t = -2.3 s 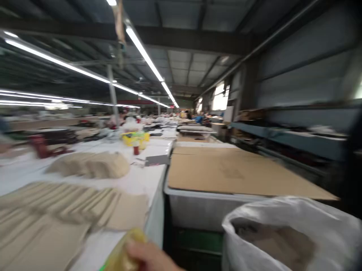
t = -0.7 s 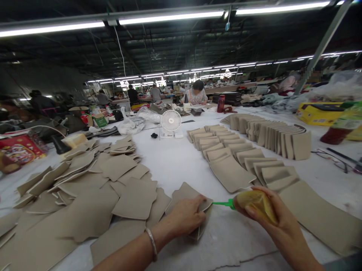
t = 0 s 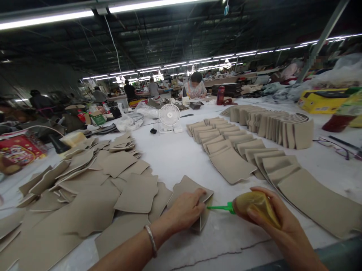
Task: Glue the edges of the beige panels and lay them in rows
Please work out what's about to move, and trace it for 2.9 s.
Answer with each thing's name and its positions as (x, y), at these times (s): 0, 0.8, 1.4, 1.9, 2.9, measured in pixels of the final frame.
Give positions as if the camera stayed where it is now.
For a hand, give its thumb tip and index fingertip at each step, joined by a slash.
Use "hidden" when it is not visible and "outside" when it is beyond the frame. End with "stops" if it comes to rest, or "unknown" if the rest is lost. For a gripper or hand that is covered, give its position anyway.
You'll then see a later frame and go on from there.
yellow glue bottle with green nozzle: (255, 208) (256, 218) (252, 229) (260, 215) (257, 201)
right hand: (249, 208)/(252, 193) (251, 220)/(251, 202) (251, 225)/(249, 206) (255, 217)/(256, 200) (252, 203)/(256, 188)

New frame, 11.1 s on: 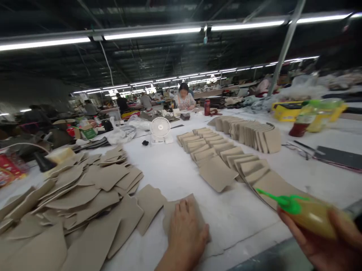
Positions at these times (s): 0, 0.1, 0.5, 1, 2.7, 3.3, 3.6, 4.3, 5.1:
yellow glue bottle with green nozzle: hidden hidden (296, 218) (276, 216) (228, 215) (227, 203) (227, 205) (228, 206) (227, 213)
beige folded panel: (182, 216) (180, 217) (174, 219) stops
left hand: (205, 226)/(191, 200) (203, 228)/(192, 202) (190, 235)/(188, 221) (192, 234)/(189, 218) (181, 218)/(186, 218) (183, 217)/(189, 216) stops

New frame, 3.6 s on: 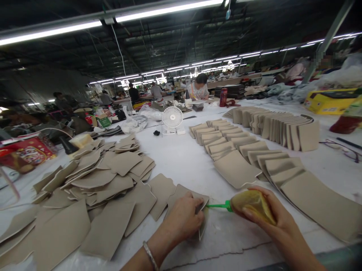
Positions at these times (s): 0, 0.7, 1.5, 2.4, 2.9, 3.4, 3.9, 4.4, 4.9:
yellow glue bottle with green nozzle: (251, 205) (252, 206) (250, 214) (250, 213) (250, 227) (252, 216) (250, 217) (252, 209) (253, 209)
left hand: (199, 213)/(204, 213) (200, 213)/(205, 213) (201, 212)/(206, 212) (200, 215)/(205, 206) (202, 217)/(206, 203) (201, 216)/(207, 205) (200, 215)/(207, 204) stops
right hand: (244, 205)/(248, 188) (245, 204)/(249, 188) (245, 210)/(245, 195) (246, 213)/(246, 199) (247, 224)/(245, 206) (249, 218)/(252, 200) (246, 215)/(246, 197) (247, 207)/(250, 193) (248, 207)/(250, 192)

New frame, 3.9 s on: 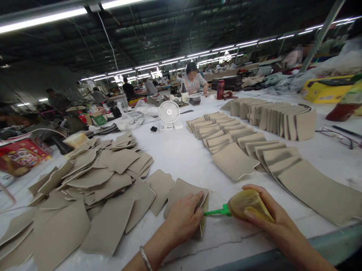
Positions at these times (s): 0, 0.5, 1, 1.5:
yellow glue bottle with green nozzle: (249, 207) (252, 200) (252, 199) (252, 211)
right hand: (245, 205)/(245, 188) (247, 198)/(249, 183) (248, 198)/(249, 183) (247, 207)/(248, 194)

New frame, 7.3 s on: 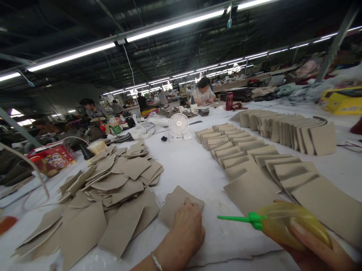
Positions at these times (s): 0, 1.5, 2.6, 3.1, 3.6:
yellow glue bottle with green nozzle: hidden (230, 206) (231, 209) (232, 220) (232, 225)
left hand: (194, 225)/(196, 215) (188, 211)/(196, 211) (190, 211)/(199, 208) (190, 210)/(200, 202) (190, 211)/(198, 202)

